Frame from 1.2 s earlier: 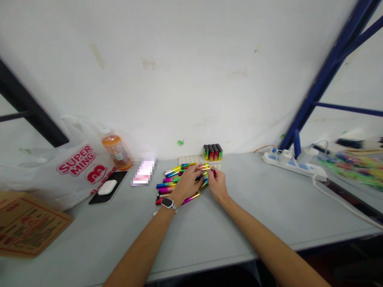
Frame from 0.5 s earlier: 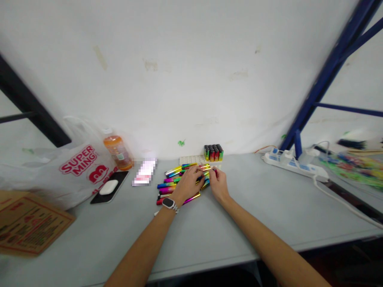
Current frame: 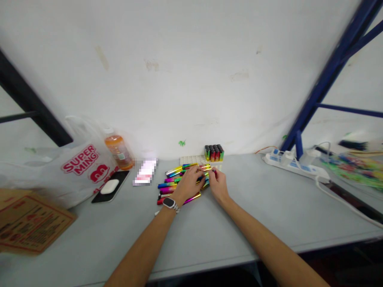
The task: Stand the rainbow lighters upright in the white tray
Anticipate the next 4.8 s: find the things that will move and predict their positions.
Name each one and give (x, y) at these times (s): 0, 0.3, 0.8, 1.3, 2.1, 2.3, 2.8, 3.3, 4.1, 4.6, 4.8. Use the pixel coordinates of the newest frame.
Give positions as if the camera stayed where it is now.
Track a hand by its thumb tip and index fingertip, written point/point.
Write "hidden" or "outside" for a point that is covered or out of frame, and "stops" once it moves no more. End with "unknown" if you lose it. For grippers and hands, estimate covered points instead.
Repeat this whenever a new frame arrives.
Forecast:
pink rainbow lighter: (214, 174) (214, 174) (210, 171) (209, 155) stops
blue-gold rainbow lighter: hidden hidden hidden (206, 177) (206, 177) (206, 177) (203, 171) (200, 167) (212, 176) stops
left hand: (206, 178)/(207, 179) (206, 173)/(208, 172) (212, 171)/(211, 168) (211, 153)/(211, 151) (206, 156)/(211, 152) (202, 158)/(207, 149) (193, 169)/(196, 169) (193, 166)/(197, 165) (199, 175)/(203, 175) stops
right hand: (209, 171)/(206, 175) (209, 169)/(206, 174) (209, 176)/(210, 171) (215, 170)/(217, 162) (214, 176)/(208, 171) (210, 177)/(204, 172) (206, 177)/(206, 174) (200, 171)/(205, 168) (212, 166)/(209, 180) (208, 170)/(206, 183) (208, 170)/(206, 183)

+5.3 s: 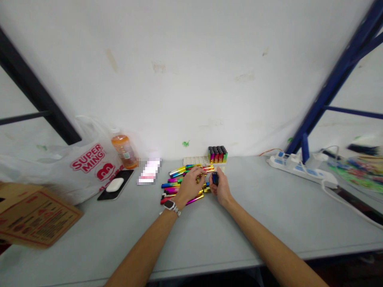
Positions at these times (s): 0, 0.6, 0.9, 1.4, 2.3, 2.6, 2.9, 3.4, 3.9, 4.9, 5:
blue-gold rainbow lighter: (215, 179) (215, 177) (214, 179) (211, 168) (206, 152) stops
left hand: (203, 177)/(207, 176) (204, 176)/(208, 176) (211, 176)/(212, 172) (209, 163)/(207, 161) (207, 150)/(208, 149) (203, 152)/(207, 147) (199, 155)/(206, 147) (207, 150)/(206, 148) (206, 145)/(203, 143) (206, 149)/(206, 145) (206, 150)/(207, 146)
right hand: (217, 167)/(211, 183) (216, 169)/(213, 181) (216, 167)/(211, 182) (218, 164)/(214, 169) (218, 175)/(217, 176) (218, 182)/(213, 179) (215, 186)/(210, 182) (209, 185)/(209, 183) stops

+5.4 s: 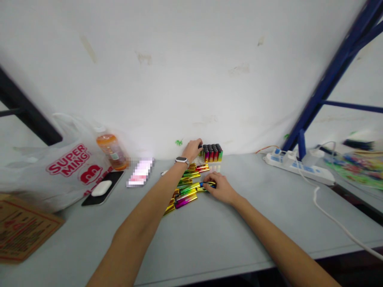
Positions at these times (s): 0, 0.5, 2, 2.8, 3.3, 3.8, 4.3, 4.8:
blue-green rainbow lighter: (206, 184) (206, 184) (203, 178) (209, 177) stops
left hand: (202, 149)/(203, 146) (202, 148)/(205, 147) (188, 158)/(192, 154) (197, 179)/(202, 179) (200, 180)/(203, 178) stops
right hand: (204, 185)/(204, 184) (203, 185)/(204, 184) (204, 183)/(204, 179) (211, 165)/(207, 183) (208, 169)/(206, 182) stops

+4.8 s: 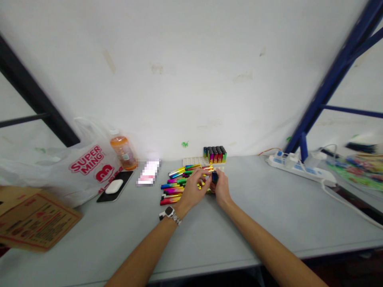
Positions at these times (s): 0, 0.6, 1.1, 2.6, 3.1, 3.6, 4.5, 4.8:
blue-green rainbow lighter: (215, 177) (207, 170) (205, 153) stops
blue-yellow rainbow lighter: (211, 191) (211, 191) (211, 191) (212, 189) (213, 183) (209, 173) (216, 176) (211, 177)
left hand: (210, 179)/(211, 175) (205, 168)/(206, 164) (207, 148)/(209, 147) (202, 157)/(209, 147) (195, 169)/(198, 166) (202, 176)/(205, 173) (202, 176)/(205, 177) (201, 175)/(204, 176)
right hand: (216, 168)/(212, 178) (207, 171)/(207, 170) (215, 170)/(216, 171) (214, 193)/(210, 187) (211, 186)/(213, 186) (206, 163)/(204, 167) (213, 164)/(211, 175) (206, 169)/(207, 175)

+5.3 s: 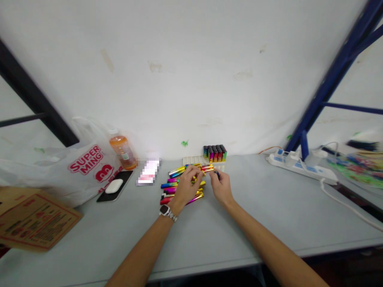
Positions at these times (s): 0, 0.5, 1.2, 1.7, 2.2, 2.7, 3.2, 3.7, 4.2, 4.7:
blue-yellow rainbow lighter: (217, 175) (215, 176) (216, 176) (214, 177) (209, 176) (205, 154) stops
left hand: (202, 174)/(204, 177) (202, 174)/(204, 178) (203, 175)/(205, 178) (207, 176)/(208, 175) (210, 174)/(209, 171) (207, 151)/(205, 149) (208, 150)/(208, 149) (208, 152)/(208, 150) (201, 157)/(207, 149) (187, 165)/(190, 163)

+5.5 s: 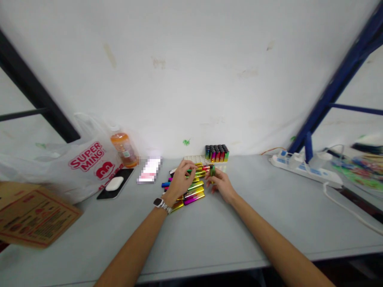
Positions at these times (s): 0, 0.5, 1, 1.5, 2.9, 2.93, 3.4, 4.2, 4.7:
green-gold rainbow lighter: (212, 173) (217, 174) (218, 172) (219, 173) (212, 162) (211, 160) (210, 155) stops
left hand: (195, 170)/(198, 170) (197, 172)/(200, 173) (198, 172)/(200, 173) (198, 172)/(200, 174) (213, 158)/(211, 157) (212, 156)/(211, 155) (211, 153)/(211, 151) (200, 156)/(203, 153) (180, 165)/(183, 165)
right hand: (208, 177)/(208, 175) (212, 168)/(216, 182) (212, 170)/(213, 179) (213, 169)/(214, 179) (220, 171)/(223, 161) (221, 170)/(225, 161) (220, 171)/(222, 164) (211, 177)/(206, 173) (197, 171)/(196, 170)

